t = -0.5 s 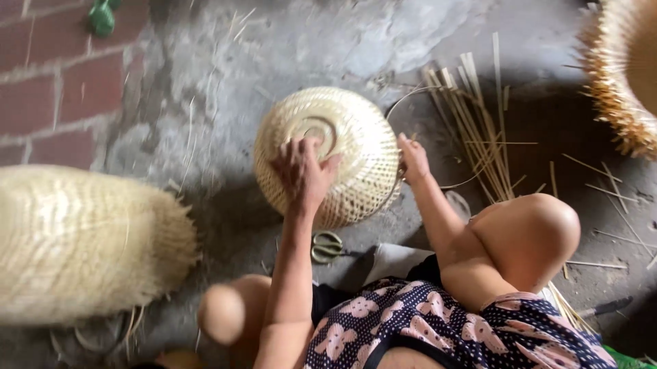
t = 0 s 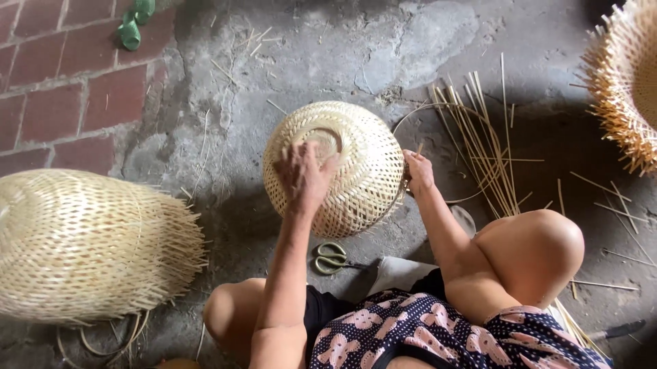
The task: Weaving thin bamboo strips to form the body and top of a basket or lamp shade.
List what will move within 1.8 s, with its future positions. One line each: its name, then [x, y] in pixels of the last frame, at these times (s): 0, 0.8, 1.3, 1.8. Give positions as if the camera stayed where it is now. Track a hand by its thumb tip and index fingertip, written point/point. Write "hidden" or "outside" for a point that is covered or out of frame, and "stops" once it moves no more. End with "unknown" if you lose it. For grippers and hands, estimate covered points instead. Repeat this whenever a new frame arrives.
left hand: [338, 157]/[317, 151] [331, 151]/[309, 140] [327, 150]/[310, 142] [248, 166]/[260, 170]

